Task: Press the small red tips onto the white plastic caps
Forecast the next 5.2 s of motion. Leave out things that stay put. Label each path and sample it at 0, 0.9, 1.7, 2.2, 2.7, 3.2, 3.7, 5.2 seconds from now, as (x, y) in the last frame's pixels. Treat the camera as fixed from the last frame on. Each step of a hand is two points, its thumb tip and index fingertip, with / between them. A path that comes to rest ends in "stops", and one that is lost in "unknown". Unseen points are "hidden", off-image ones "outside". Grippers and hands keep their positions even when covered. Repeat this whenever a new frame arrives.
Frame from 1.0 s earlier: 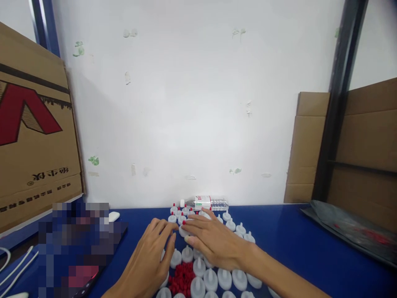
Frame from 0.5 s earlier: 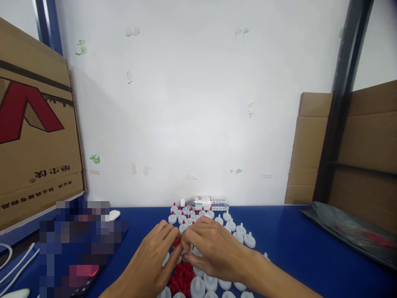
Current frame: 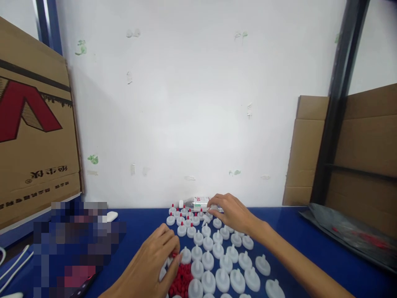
white plastic cap: hidden hidden (194, 237) (216, 215) (229, 201) (254, 228) hidden hidden
white plastic cap: hidden hidden hidden hidden (191, 231) (191, 231) (191, 231) (187, 246)
left hand: (178, 253)/(177, 264) (180, 249)/(182, 263) (176, 243)/(179, 244) (170, 251)/(179, 244) (179, 260)/(181, 272) (178, 262)/(182, 269) (177, 268)/(186, 268) (175, 244)/(181, 244)
right hand: (210, 210)/(208, 210) (209, 212)/(210, 218) (187, 249)/(187, 238) (190, 244)/(191, 249) (229, 201)/(231, 196) (241, 217)/(242, 210) unknown

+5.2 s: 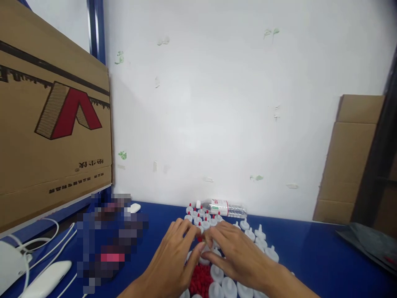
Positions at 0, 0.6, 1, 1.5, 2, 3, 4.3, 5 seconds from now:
white plastic cap: (209, 246) (248, 217) (267, 203) (261, 226) (267, 225) hidden hidden hidden
white plastic cap: (202, 229) (202, 229) (202, 229) (202, 229) (202, 229) (199, 225) (266, 210) (278, 216)
left hand: (198, 242)/(203, 243) (195, 234)/(193, 263) (201, 251)/(203, 260) (200, 251)/(208, 255) (201, 247)/(203, 257) (201, 217)/(200, 222) (211, 238)/(209, 253) (190, 218)/(191, 228)
right hand: (205, 253)/(209, 252) (216, 237)/(213, 250) (266, 201)/(262, 201) (261, 222)/(262, 225) (264, 216)/(261, 224) (268, 213)/(267, 221) (262, 214)/(257, 209) (270, 212)/(270, 214)

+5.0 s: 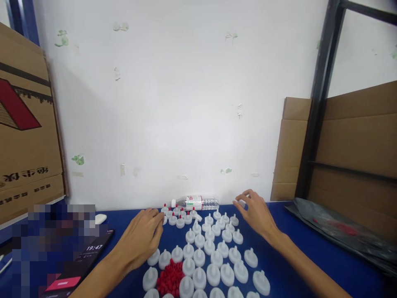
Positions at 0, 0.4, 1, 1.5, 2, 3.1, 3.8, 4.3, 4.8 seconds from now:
white plastic cap: (242, 204) (248, 223) hidden hidden hidden hidden hidden hidden hidden
white plastic cap: (161, 220) (161, 220) (161, 220) (161, 226) (174, 216) (226, 207) (202, 250) (175, 229) (165, 242)
left hand: (160, 221)/(162, 231) (158, 228)/(157, 240) (160, 221)/(163, 210) (158, 223)/(162, 221) (171, 218)/(170, 221) (176, 252)/(175, 262) (196, 255)/(196, 260) (171, 224)/(171, 232) (168, 240)/(162, 247)
right hand: (236, 201)/(236, 203) (241, 217)/(245, 218) (234, 209)/(244, 224) (235, 221)/(243, 225) (232, 201)/(232, 204) (227, 210)/(221, 197) (202, 257)/(195, 242) (211, 236)/(201, 228) (212, 238)/(202, 236)

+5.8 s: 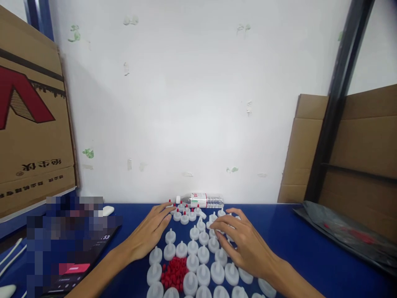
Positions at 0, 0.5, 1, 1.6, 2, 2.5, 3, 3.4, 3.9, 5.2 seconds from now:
white plastic cap: (177, 216) (177, 216) (164, 221) (164, 211) (187, 213) (225, 217) (216, 235) (191, 234) (157, 239) hidden
white plastic cap: hidden hidden (185, 219) (185, 219) (185, 219) (185, 219) (185, 219) (185, 219) (185, 219) (221, 221)
small red tip: hidden hidden hidden (161, 213) (199, 248) hidden hidden hidden hidden hidden
left hand: (171, 215)/(177, 211) (171, 211)/(180, 204) (165, 214)/(171, 212) (162, 211)/(163, 215) (203, 246)/(199, 255) (184, 225)/(172, 243) (187, 241)/(183, 247) (181, 231)/(178, 245) (163, 215)/(161, 227) (221, 212)/(207, 222)
right hand: (220, 232)/(210, 230) (221, 231)/(209, 229) (221, 230)/(210, 229) (221, 233)/(208, 228) (206, 260)/(201, 248) (223, 223)/(219, 218) (216, 242)/(211, 232) (216, 263)/(205, 237) (227, 245)/(212, 243) (221, 223)/(216, 215)

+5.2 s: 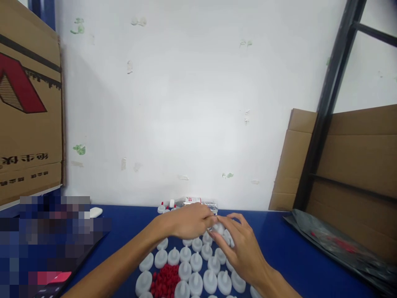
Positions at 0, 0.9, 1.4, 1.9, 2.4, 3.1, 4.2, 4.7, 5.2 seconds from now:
white plastic cap: (218, 227) (212, 242) (173, 235) (176, 241) stops
white plastic cap: hidden hidden (186, 221) (186, 221) (187, 220) (216, 223) (213, 234) (176, 216) (172, 233)
small red tip: hidden hidden (187, 214) (187, 214) (195, 212) (210, 208) hidden hidden hidden
left hand: (217, 218)/(203, 228) (208, 246)/(197, 252) (175, 237)/(172, 231) (184, 219)/(183, 214) (193, 217)/(192, 210) (214, 212)/(210, 217) (210, 240)/(204, 239) (176, 217)/(174, 215) (168, 208)/(168, 200)
right hand: (216, 229)/(212, 221) (207, 246)/(209, 221) (213, 235)/(206, 220) (214, 235)/(203, 224) (214, 235)/(206, 234) (210, 234)/(210, 214) (214, 236)/(211, 215) (218, 231)/(210, 212) (220, 231)/(209, 215)

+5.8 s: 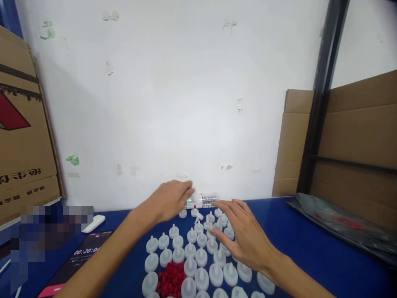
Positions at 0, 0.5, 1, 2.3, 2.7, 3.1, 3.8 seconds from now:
white plastic cap: hidden (219, 213) (218, 216) (233, 228) (229, 222) (194, 230) (193, 231)
left hand: (192, 191)/(186, 199) (219, 203)/(209, 217) (224, 204)/(199, 216) (179, 239)/(176, 242) (202, 219)/(205, 221) (185, 220)/(189, 225) (187, 203)/(185, 197)
right hand: (214, 228)/(211, 208) (220, 220)/(221, 212) (221, 218)/(218, 206) (223, 230)/(214, 216) (220, 233)/(216, 211) (225, 226)/(212, 215) (222, 228)/(211, 222)

